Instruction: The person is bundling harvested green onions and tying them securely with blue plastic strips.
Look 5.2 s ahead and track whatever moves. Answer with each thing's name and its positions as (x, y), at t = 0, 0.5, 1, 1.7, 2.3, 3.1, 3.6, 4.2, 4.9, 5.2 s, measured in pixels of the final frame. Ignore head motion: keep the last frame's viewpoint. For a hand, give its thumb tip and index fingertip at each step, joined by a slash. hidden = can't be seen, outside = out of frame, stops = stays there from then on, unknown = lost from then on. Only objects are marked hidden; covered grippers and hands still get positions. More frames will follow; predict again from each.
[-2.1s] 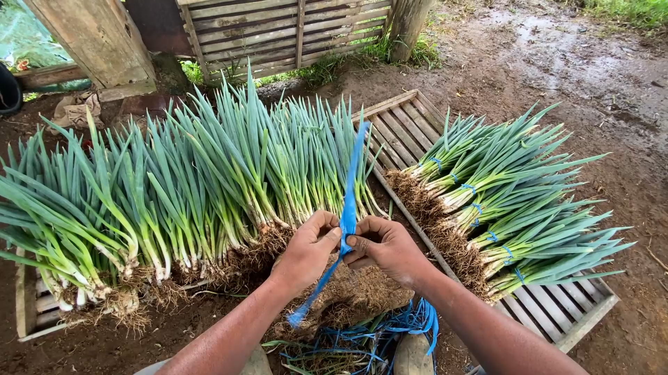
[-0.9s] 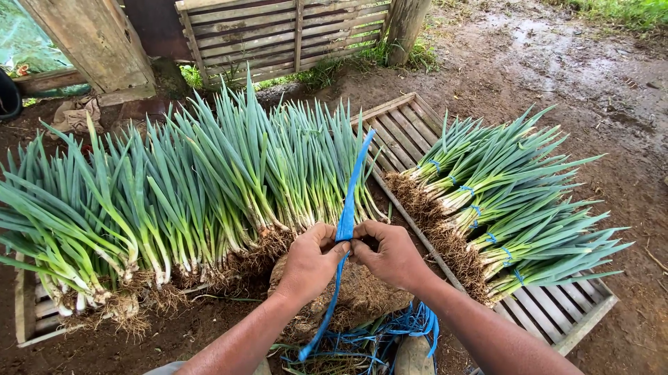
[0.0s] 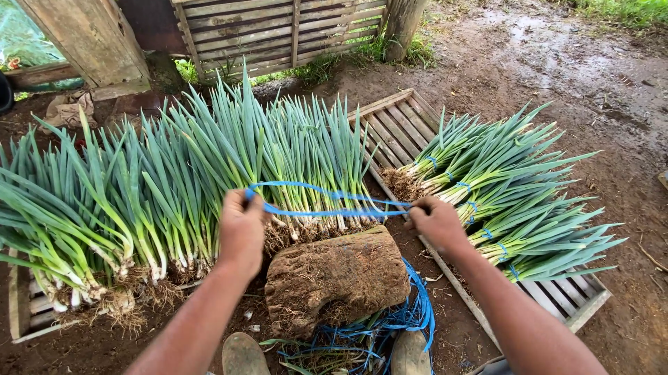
blue plastic strip bunch: (332, 204) (275, 193) (337, 221) (341, 223) (341, 224) (310, 191) (299, 201) (336, 208) (343, 207) (344, 206)
left hand: (256, 199)/(261, 198) (281, 196)/(282, 195) (343, 229)/(343, 227) (345, 236)/(345, 236) (344, 236)/(346, 236) (219, 173)/(213, 176) (300, 201)/(300, 201) (341, 216)/(339, 216) (338, 218)/(342, 217) (334, 218)/(341, 220)
right hand: (413, 214)/(407, 210) (422, 202)/(417, 198) (344, 230)/(342, 220) (354, 230)/(353, 230) (352, 233)/(351, 231) (443, 195)/(443, 193) (411, 196)/(404, 192) (340, 214)/(340, 214) (352, 216)/(351, 216) (354, 218)/(351, 217)

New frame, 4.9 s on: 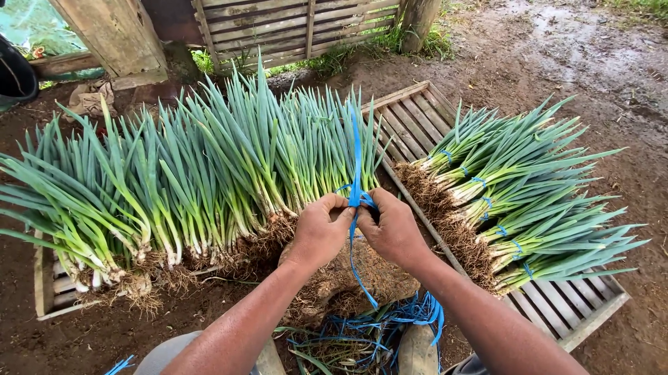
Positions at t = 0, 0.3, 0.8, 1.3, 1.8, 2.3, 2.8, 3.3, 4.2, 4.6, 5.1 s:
blue plastic strip bunch: (356, 200) (358, 199) (369, 188) (220, 165) (355, 197) (354, 204) (354, 208) (365, 196) (420, 188) (355, 198) (360, 204)
left hand: (351, 210)/(355, 210) (347, 210)/(354, 212) (334, 202)/(343, 200) (213, 162)/(210, 160) (341, 206)/(342, 204) (353, 218)/(352, 214) (353, 223)/(354, 221) (332, 213)/(338, 213) (323, 196)/(327, 194) (350, 214)/(351, 211) (354, 223)/(357, 218)
right hand: (365, 209)/(364, 209) (367, 210)/(364, 210) (411, 192)/(407, 192) (476, 190)/(476, 188) (377, 206)/(374, 199) (357, 216)/(356, 216) (361, 220)/(364, 218) (396, 199)/(392, 197) (423, 177)/(427, 171) (355, 212)/(354, 210) (363, 218)/(364, 218)

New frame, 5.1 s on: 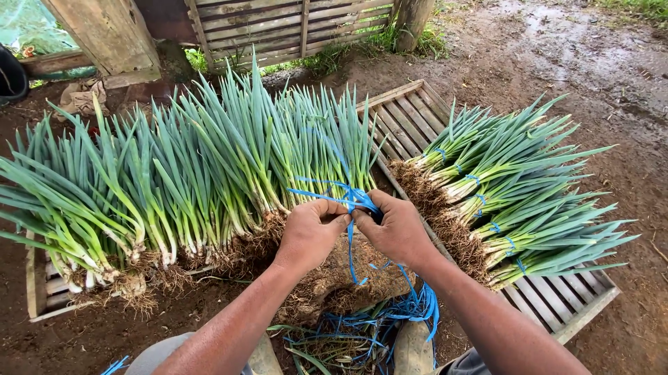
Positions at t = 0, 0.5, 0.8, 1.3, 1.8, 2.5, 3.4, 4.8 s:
blue plastic strip bunch: (355, 200) (358, 199) (360, 199) (371, 182) (488, 187) (355, 208) (307, 241) (417, 285)
left hand: (349, 219)/(352, 214) (345, 216)/(349, 213) (345, 214)/(351, 212) (311, 190)/(311, 182) (169, 167)/(158, 166) (351, 203)/(346, 200) (231, 164)/(276, 171) (151, 192)/(189, 203)
right hand: (358, 214)/(360, 214) (362, 213)/(362, 214) (362, 212)/(361, 212) (400, 188)/(397, 188) (496, 180)/(497, 175) (353, 215)/(343, 210) (339, 232)/(344, 251) (389, 305)/(380, 306)

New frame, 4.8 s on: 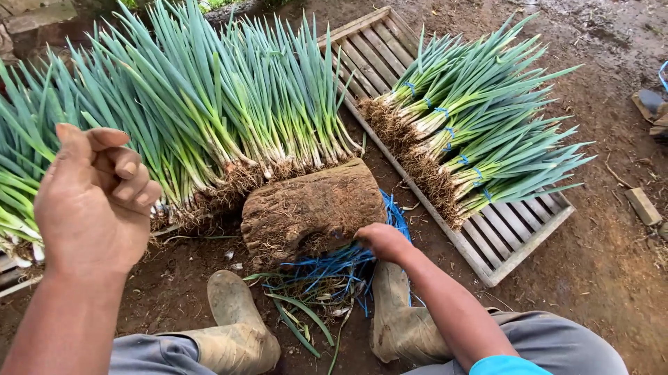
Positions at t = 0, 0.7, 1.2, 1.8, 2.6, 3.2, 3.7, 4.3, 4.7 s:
thin blue plastic strip: hidden hidden hidden hidden (296, 191) (289, 201) (264, 198) (280, 225) (280, 225)
left hand: (66, 129)/(119, 139) (200, 157)/(216, 169) (294, 192)/(289, 193) (323, 224)/(324, 212) (231, 206)/(243, 224) (228, 216)/(211, 200) (230, 220)/(240, 226) (246, 215)/(232, 194) (248, 184)/(232, 164)
right hand: (367, 242)/(359, 245) (382, 218)/(386, 229) (356, 290)/(369, 285) (344, 244)/(341, 238) (361, 179)/(362, 180) (340, 195)/(335, 191) (323, 173)/(319, 177) (337, 178)/(340, 182) (298, 163)/(300, 160)

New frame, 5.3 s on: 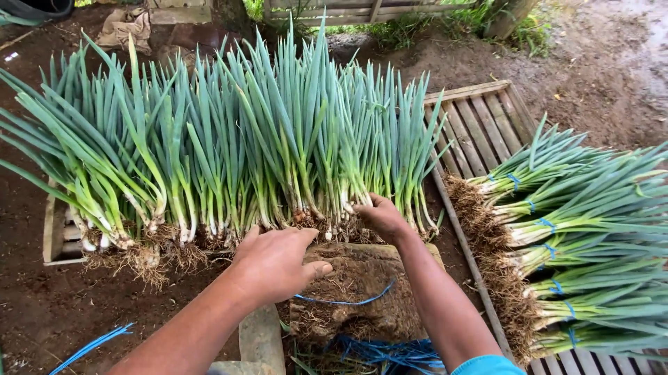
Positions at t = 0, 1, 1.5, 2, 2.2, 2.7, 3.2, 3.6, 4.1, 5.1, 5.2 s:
bunch of green onions: (353, 167) (368, 168) (298, 166) (267, 160) (214, 140) (162, 160) (182, 150) (135, 150) (221, 152) (207, 152) (226, 154)
left hand: (324, 266)/(313, 233) (329, 263)/(315, 245) (336, 216)/(360, 231) (308, 202)/(329, 225) (247, 174)/(280, 197) (196, 189)/(242, 204) (213, 184)/(254, 205) (164, 175)/(208, 194) (242, 194)/(281, 218) (246, 188)/(278, 217) (259, 190)/(288, 221)
right hand: (354, 210)/(356, 204) (369, 201)/(362, 203) (344, 295)/(326, 294) (364, 263)/(363, 262) (380, 268)/(382, 270) (341, 330)/(347, 263) (334, 310)/(323, 315) outside/(331, 370) (350, 299)/(341, 299) (342, 307)/(341, 275) (345, 301)/(342, 295)

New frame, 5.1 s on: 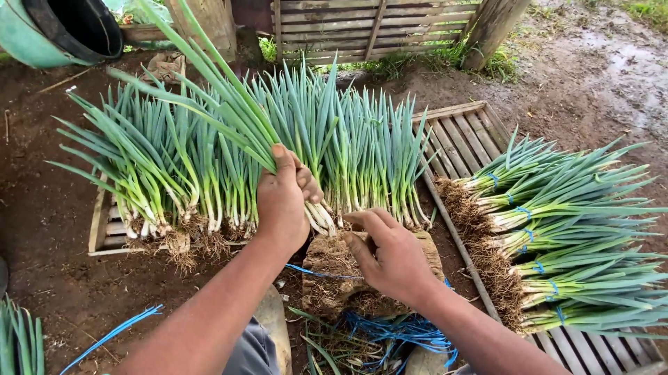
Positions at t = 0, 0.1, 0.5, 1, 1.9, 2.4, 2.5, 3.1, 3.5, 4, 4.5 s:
bunch of green onions: (250, 127) (263, 129) (232, 130) (250, 135) (248, 135) (185, 126) (244, 130) (244, 134) (225, 121) (244, 134) (273, 135)
small handful of green onions: hidden hidden hidden hidden hidden hidden hidden (368, 170) (368, 170) (363, 165) (388, 153)
left hand: (278, 148)/(298, 170) (287, 149)/(305, 174) (260, 144)/(282, 162) (270, 152)/(293, 170) (266, 149)/(290, 168) (211, 137)/(238, 155) (270, 153)/(281, 172) (255, 150)/(270, 174) (222, 136)/(259, 168) (258, 150)/(270, 176) (286, 149)/(301, 178)
right hand: (345, 237)/(344, 220) (347, 240)/(345, 237) (324, 261)/(335, 250) (325, 258)/(331, 261) (343, 250)/(343, 262) (342, 309)/(331, 301) (353, 311)/(337, 291) (355, 234)/(359, 229) (355, 213)/(362, 204) (368, 192)/(367, 191) (400, 181)/(397, 176)

